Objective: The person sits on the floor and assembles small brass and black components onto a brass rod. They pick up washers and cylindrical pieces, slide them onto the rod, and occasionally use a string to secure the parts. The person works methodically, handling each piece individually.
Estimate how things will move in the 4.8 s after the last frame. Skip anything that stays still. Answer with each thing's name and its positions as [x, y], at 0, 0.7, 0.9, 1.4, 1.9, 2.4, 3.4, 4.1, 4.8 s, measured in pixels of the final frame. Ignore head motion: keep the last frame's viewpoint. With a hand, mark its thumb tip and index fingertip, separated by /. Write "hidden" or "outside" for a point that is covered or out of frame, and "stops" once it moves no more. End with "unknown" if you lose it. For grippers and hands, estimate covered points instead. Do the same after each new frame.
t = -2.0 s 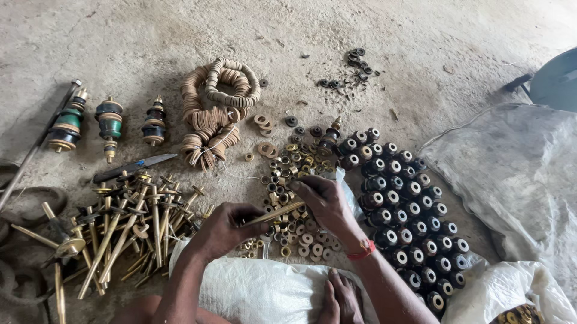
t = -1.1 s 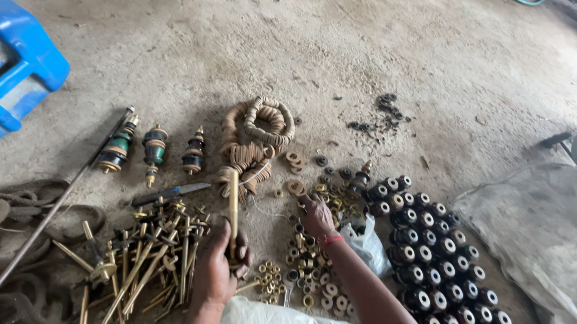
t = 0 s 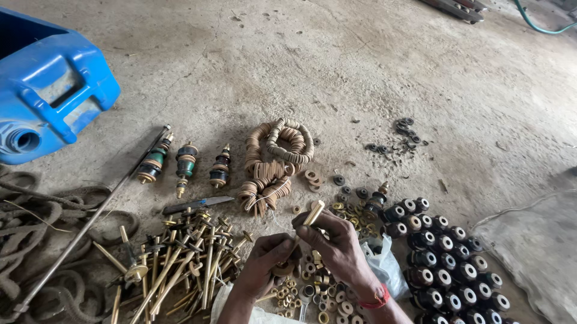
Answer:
brass rod with flange: [302, 229] [292, 227] [284, 225] [322, 240] [307, 246] [266, 218] [295, 219] [280, 216] [301, 233]
dark ceramic cylinder: hidden hidden [407, 220] [392, 220] [353, 214] [272, 236] [287, 244] [273, 249] [286, 249]
tan cork washer: [283, 267] [271, 264] [269, 259] [281, 259] [296, 259] hidden hidden hidden hidden
left hand: [290, 238]/[301, 250] [282, 246]/[292, 241] [275, 233]/[288, 239] [306, 248]/[309, 256] [270, 234]/[308, 231] [271, 234]/[279, 232] [282, 219]/[291, 240] [264, 227]/[281, 231] [295, 241]/[303, 238]
right hand: [303, 229]/[298, 228] [353, 205]/[346, 202] [387, 222]/[410, 218] [390, 217]/[390, 209] [349, 215]/[351, 195] [283, 238]/[293, 235] [314, 201]/[313, 180] [291, 277]/[287, 260] [346, 183]/[332, 174]

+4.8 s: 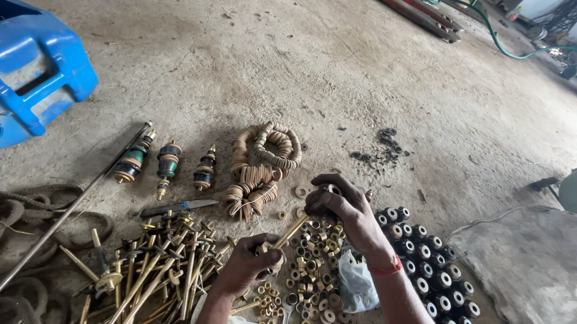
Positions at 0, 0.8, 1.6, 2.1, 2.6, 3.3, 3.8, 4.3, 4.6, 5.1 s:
brass rod with flange: [281, 241] [276, 223] [298, 250] [297, 253] [317, 298] [322, 297] [309, 286] [271, 242] stops
dark ceramic cylinder: [267, 258] hidden [284, 273] hidden hidden hidden hidden hidden [262, 263] hidden
dark ceramic cylinder: [326, 197] [268, 231] [291, 258] [294, 261] [305, 302] [312, 302] [300, 289] [268, 243] stops
left hand: [275, 250]/[284, 246] [277, 245]/[274, 225] [288, 259]/[297, 257] [292, 257]/[302, 260] outside/[321, 300] [332, 319]/[326, 296] [310, 310]/[303, 279] [283, 251]/[275, 238] [272, 250]/[265, 237] [276, 250]/[271, 241]
right hand: [326, 193]/[312, 183] [288, 225]/[287, 228] [338, 272]/[337, 269] [324, 239]/[325, 223] [368, 290]/[359, 270] [337, 300]/[334, 284] [325, 294]/[319, 277] [351, 244]/[343, 245] [305, 323]/[313, 314] [333, 271]/[333, 263]

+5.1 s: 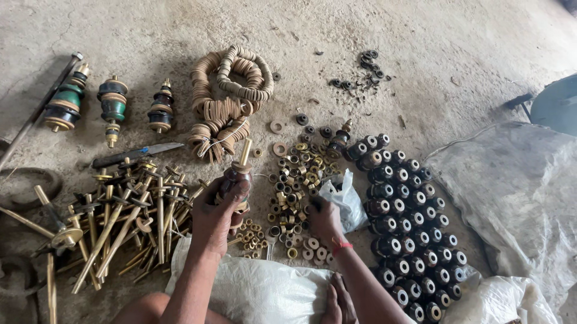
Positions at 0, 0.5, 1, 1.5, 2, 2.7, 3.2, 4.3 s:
brass rod with flange: [239, 176] [259, 175] [271, 183] [265, 193] [262, 184] [258, 179] [261, 172] [255, 181]
dark ceramic cylinder: [236, 179] [255, 180] [264, 188] [261, 197] [259, 188] [253, 183] [256, 176] [252, 184]
left hand: [244, 187]/[241, 180] [264, 193]/[261, 181] [272, 199]/[271, 189] [274, 204]/[272, 197] [259, 194]/[265, 190] [259, 191]/[262, 186] [259, 189]/[262, 187] [256, 191]/[254, 194]
right hand: [311, 205]/[311, 198] [311, 170]/[319, 169] [307, 166]/[306, 155] [285, 170]/[286, 157] [292, 212]/[292, 212] [341, 183]/[342, 181] [342, 189]/[360, 179] [365, 197]/[349, 195]

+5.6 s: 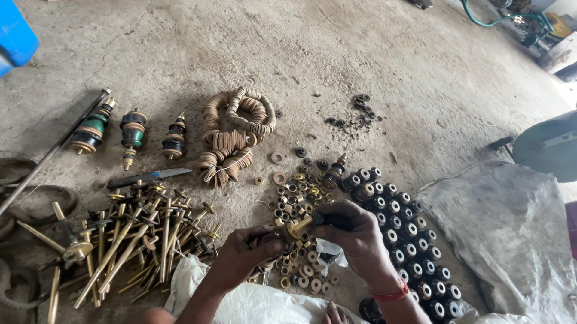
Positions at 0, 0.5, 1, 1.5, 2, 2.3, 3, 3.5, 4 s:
brass rod with flange: [287, 233] [295, 263] [303, 262] [254, 206] [272, 215] [262, 213] [257, 208] [262, 221] [265, 220]
dark ceramic cylinder: [278, 238] [286, 264] [294, 264] [248, 213] [266, 221] [259, 219] [255, 213] [259, 224] [259, 225]
brass hex nut: hidden hidden hidden hidden [292, 192] [274, 192] [266, 188] [273, 201] [281, 203]
left hand: [277, 247]/[282, 235] [301, 283]/[298, 261] [317, 286]/[296, 249] [249, 221]/[251, 220] [265, 226]/[267, 223] [258, 218]/[263, 224] [248, 214]/[256, 216] [256, 222]/[265, 226] [262, 228]/[266, 222]
right hand: [320, 231]/[320, 211] [337, 269]/[334, 253] [322, 264]/[322, 259] [289, 280]/[283, 276] [306, 186]/[303, 185] [279, 205]/[272, 185] [274, 224]/[271, 224] [282, 191]/[282, 183] [292, 198]/[289, 187]

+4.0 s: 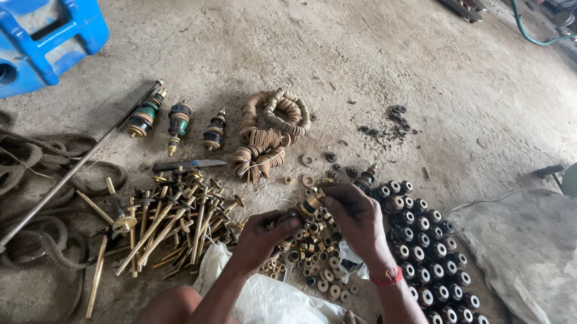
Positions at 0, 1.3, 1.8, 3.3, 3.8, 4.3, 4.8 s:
brass rod with flange: [296, 218] [300, 221] [298, 221] [301, 238] [305, 237] [309, 240] [298, 212]
dark ceramic cylinder: [289, 222] [289, 226] [287, 226] [292, 240] [297, 239] [300, 242] [294, 211]
brass hex nut: [312, 203] [319, 210] [318, 210] [325, 232] [330, 230] [330, 229] [325, 216]
left hand: [293, 225]/[295, 221] [302, 232]/[300, 228] [301, 233]/[300, 224] [308, 252]/[299, 227] [315, 258]/[297, 227] [301, 239]/[308, 238] [262, 200]/[274, 203]
right hand: [327, 199]/[324, 188] [333, 199]/[332, 200] [334, 207]/[332, 202] [334, 215]/[333, 216] [342, 212]/[346, 232] [343, 231]/[339, 214] [336, 235]/[340, 209]

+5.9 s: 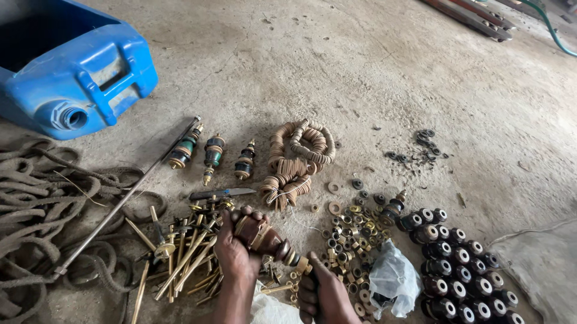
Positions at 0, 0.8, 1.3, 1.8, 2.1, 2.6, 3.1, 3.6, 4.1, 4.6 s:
brass rod with flange: [269, 242] [269, 244] [268, 244] [265, 244] [284, 264] [240, 117] stops
brass rod with flange: hidden hidden hidden hidden hidden hidden [294, 256] [338, 264] [282, 217] [282, 212]
dark ceramic cylinder: [250, 229] [253, 232] [250, 233] [250, 232] [280, 246] [260, 116] stops
dark ceramic cylinder: [270, 242] [270, 244] [269, 243] [267, 246] [284, 276] [237, 117] stops
small steel wrench: [308, 273] [307, 273] [312, 289] [318, 306] hidden hidden hidden hidden [319, 295] [319, 295]
brass hex nut: [302, 265] [301, 268] [299, 264] [298, 263] [283, 229] [260, 173] [237, 120] stops
left hand: [224, 212]/[240, 217] [230, 215]/[244, 218] [226, 219]/[247, 218] [229, 217]/[243, 221] [272, 218]/[269, 216] [228, 237]/[217, 222] [275, 225]/[275, 228] [325, 261]/[329, 275] [276, 223]/[284, 236] [276, 219]/[282, 234]
right hand: [312, 261]/[308, 262] [309, 262]/[301, 275] [312, 264]/[312, 269] [324, 253]/[309, 252] [278, 277]/[275, 261] [269, 180]/[263, 177] [335, 275]/[317, 277] [371, 246]/[361, 245] [357, 301]/[354, 304] [341, 245]/[341, 244]

